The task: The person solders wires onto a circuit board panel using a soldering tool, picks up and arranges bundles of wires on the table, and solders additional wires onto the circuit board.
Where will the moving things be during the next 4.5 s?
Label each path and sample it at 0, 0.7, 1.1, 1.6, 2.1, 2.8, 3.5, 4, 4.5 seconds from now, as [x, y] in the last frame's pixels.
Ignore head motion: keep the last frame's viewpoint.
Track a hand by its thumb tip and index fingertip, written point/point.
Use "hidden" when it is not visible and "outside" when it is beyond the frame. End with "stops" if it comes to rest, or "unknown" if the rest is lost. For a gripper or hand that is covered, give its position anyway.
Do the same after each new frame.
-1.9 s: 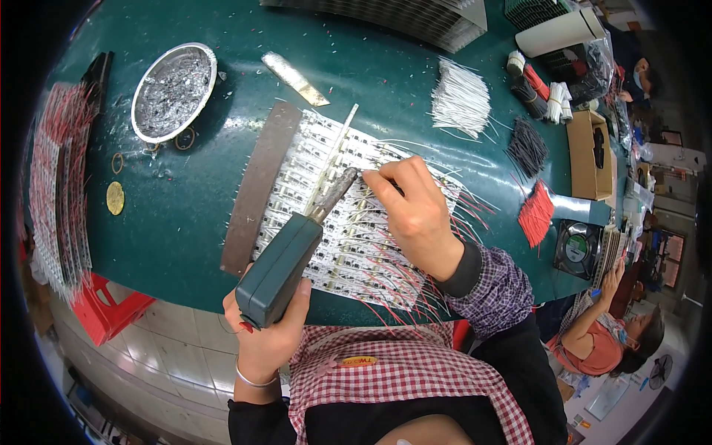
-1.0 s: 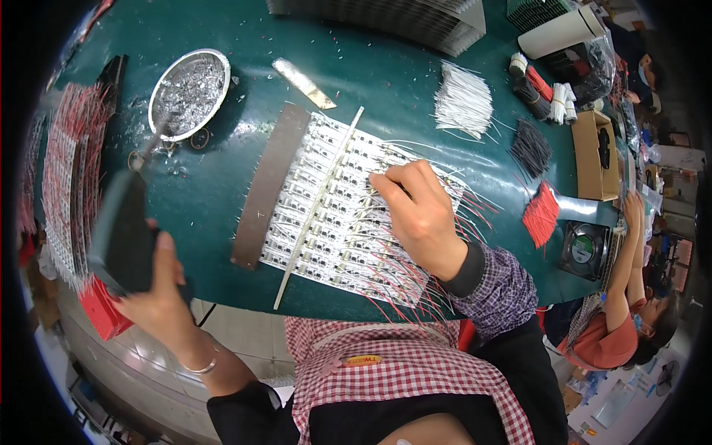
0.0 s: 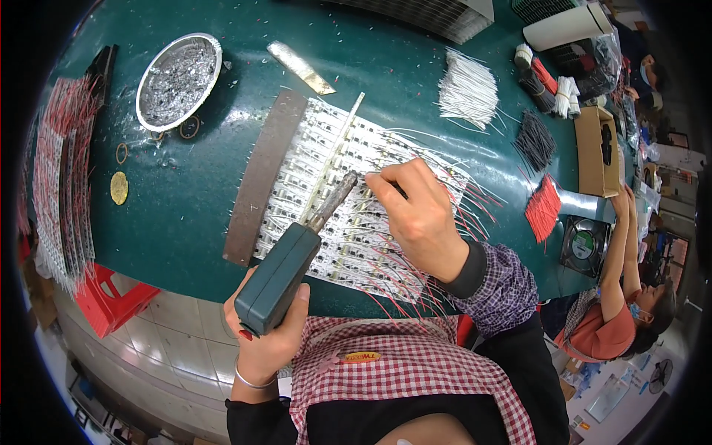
dark green soldering gun: [286, 267] [268, 279] [277, 283] [282, 282] [267, 289] [277, 284] [271, 294] [278, 293] [263, 300]
small bunch of black wires: [395, 187] [397, 192] [391, 199] [388, 199] [390, 199] [388, 204] [386, 209] stops
left hand: [302, 288]/[291, 275] [289, 299]/[269, 274] [295, 299]/[282, 289] [296, 301]/[286, 291] [291, 308]/[275, 296] [294, 302]/[283, 290] [292, 312]/[278, 301] [292, 310]/[283, 299] [284, 317]/[267, 295]
right hand: [386, 202]/[374, 178] [387, 205]/[378, 183] [384, 213]/[371, 193] stops

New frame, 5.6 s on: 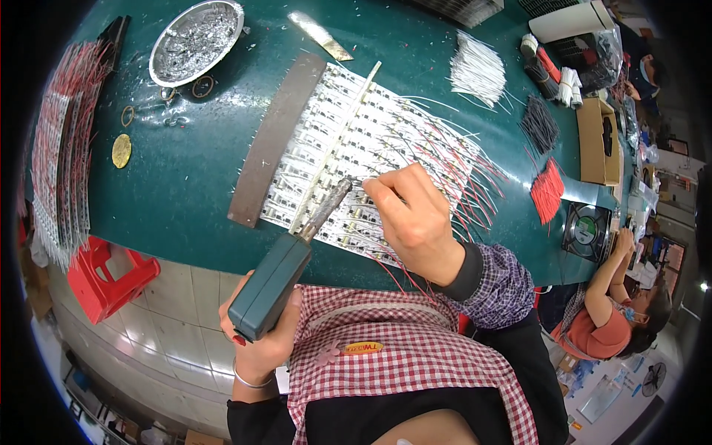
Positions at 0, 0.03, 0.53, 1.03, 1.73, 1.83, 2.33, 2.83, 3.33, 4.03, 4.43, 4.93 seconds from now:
dark green soldering gun: [278, 275] [278, 275] [271, 281] [261, 286] [266, 289] [269, 290] [278, 287] [261, 295] [263, 298] [273, 294] [259, 304] [252, 308]
small bunch of black wires: [390, 191] [391, 192] [389, 191] [419, 205] [382, 200] [382, 200] [382, 199] [404, 203] [377, 213] [372, 212] [374, 215] [379, 231]
left hand: [293, 294]/[284, 282] [293, 295]/[285, 283] [289, 297]/[274, 277] [282, 304]/[264, 282] [287, 305]/[276, 294] [288, 306]/[277, 294] [292, 304]/[282, 292] [287, 312]/[270, 299] [284, 314]/[272, 303] [289, 315]/[280, 304] [284, 318]/[269, 305] [278, 321]/[261, 307]
right hand: [386, 205]/[372, 186] [386, 206]/[372, 186] [382, 208]/[372, 184] [416, 229]/[403, 203] [374, 211]/[366, 200] [375, 211]/[365, 200] [377, 212]/[365, 199] [401, 219]/[390, 207] [370, 220]/[365, 217] [364, 218]/[363, 214] [367, 218]/[366, 216] [387, 238]/[375, 230]

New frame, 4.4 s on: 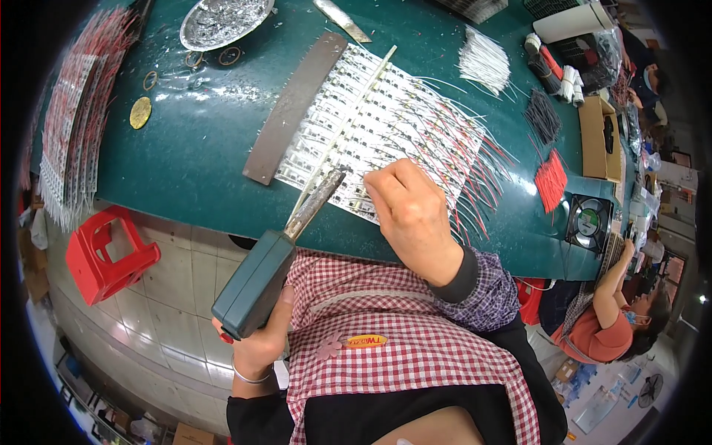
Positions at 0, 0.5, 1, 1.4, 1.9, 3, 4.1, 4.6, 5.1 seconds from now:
dark green soldering gun: [263, 274] [255, 277] [267, 278] [276, 273] [255, 280] [230, 258] [265, 282] [272, 282] [256, 287]
small bunch of black wires: [384, 187] [390, 194] [378, 198] [376, 198] [375, 200] hidden hidden hidden hidden
left hand: [287, 290]/[272, 275] [281, 292]/[265, 277] [290, 293]/[276, 284] [292, 292]/[285, 284] [280, 299]/[263, 279] [261, 276]/[245, 254] [290, 300]/[275, 287] [294, 301]/[282, 292] [281, 303]/[267, 288]
right hand: [377, 190]/[376, 187] [397, 203]/[387, 191] [368, 192]/[372, 191] [367, 191]/[370, 190] [366, 191]/[371, 192] [517, 120]/[521, 120] [360, 203]/[367, 200] stops

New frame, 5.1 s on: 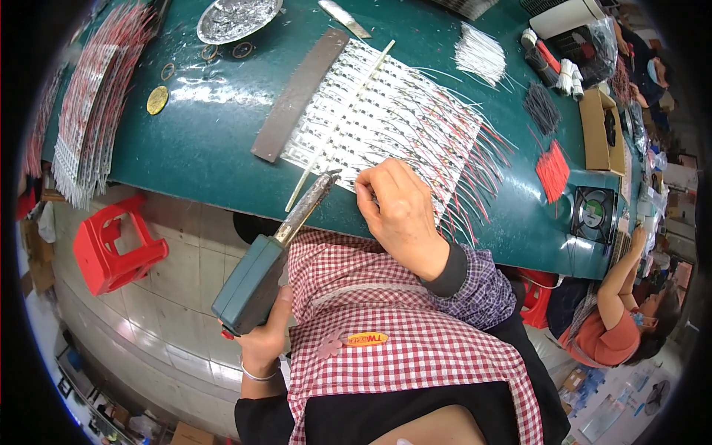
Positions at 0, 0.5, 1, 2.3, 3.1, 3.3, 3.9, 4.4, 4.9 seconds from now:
dark green soldering gun: [257, 274] [242, 249] [232, 229] [247, 226] [243, 221] [243, 202] [254, 200] [260, 190] [301, 192]
small bunch of red wires: hidden hidden hidden hidden hidden hidden [548, 174] [552, 166] [529, 140]
left hand: [281, 291]/[267, 275] [273, 268]/[253, 243] [265, 249]/[250, 228] [283, 248]/[265, 225] [281, 242]/[255, 217] [277, 223]/[258, 197] [287, 225]/[266, 198] [288, 212]/[270, 194] [326, 218]/[312, 206]
right hand: [362, 188]/[367, 185] [483, 121]/[488, 121] [536, 147]/[541, 144] [545, 172]/[551, 168] [558, 170]/[555, 162] [558, 177]/[555, 169] [545, 177]/[549, 176] [556, 173]/[554, 162] [524, 150]/[523, 150]

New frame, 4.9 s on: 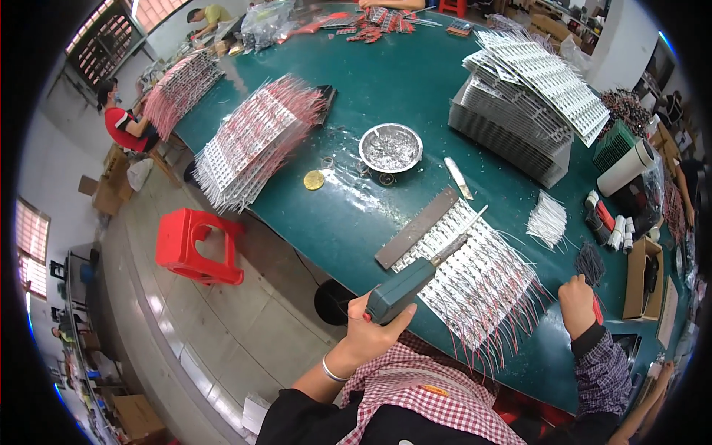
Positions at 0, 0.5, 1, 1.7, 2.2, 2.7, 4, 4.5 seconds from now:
dark green soldering gun: [405, 286] [384, 257] [413, 253] [431, 254] [417, 257] [407, 263] [424, 259] [406, 264]
small bunch of red wires: [569, 286] [544, 259] [489, 238] [488, 237] [487, 238] [483, 243] stops
left hand: [413, 306]/[408, 296] [402, 284]/[392, 259] [415, 278]/[413, 255] [435, 271]/[430, 262] [425, 276]/[419, 263] [410, 284]/[407, 260] [426, 274]/[423, 266] [415, 282]/[409, 269]
right hand: [569, 295]/[568, 296] [550, 266]/[547, 263] [496, 246]/[491, 238] [493, 251]/[492, 237] [495, 252]/[492, 236] [489, 257]/[488, 241] stops

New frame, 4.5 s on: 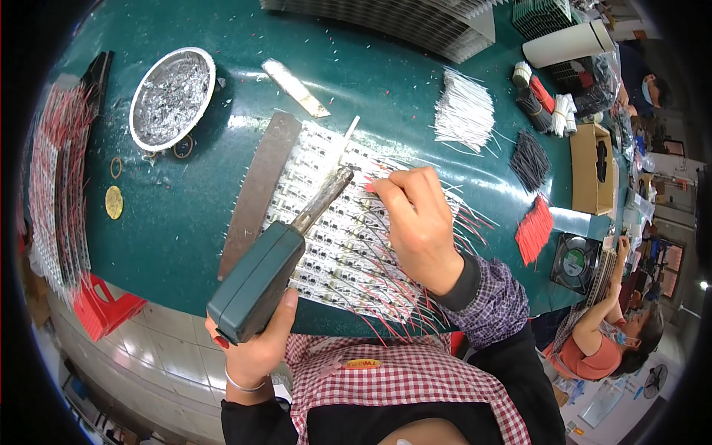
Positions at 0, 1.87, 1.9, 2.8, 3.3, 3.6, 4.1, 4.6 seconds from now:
dark green soldering gun: [266, 270] [273, 278] [274, 278] [266, 285] [270, 291] [277, 290] [278, 288] [263, 293]
small bunch of red wires: [373, 188] [364, 201] [364, 200] [366, 202] [359, 212] [360, 210] [359, 209] [367, 214]
left hand: [289, 294]/[274, 275] [291, 299]/[278, 291] [289, 299]/[277, 291] [289, 308]/[272, 294] [287, 311]/[275, 298] [289, 311]/[279, 300] [288, 309]/[278, 297] [284, 314]/[269, 303]
right hand: [385, 204]/[377, 186] [379, 218]/[372, 198] [379, 217]/[372, 198] [380, 219]/[372, 196] [377, 225]/[362, 212] [375, 228]/[366, 208] [374, 226]/[365, 207] [385, 228]/[371, 214]

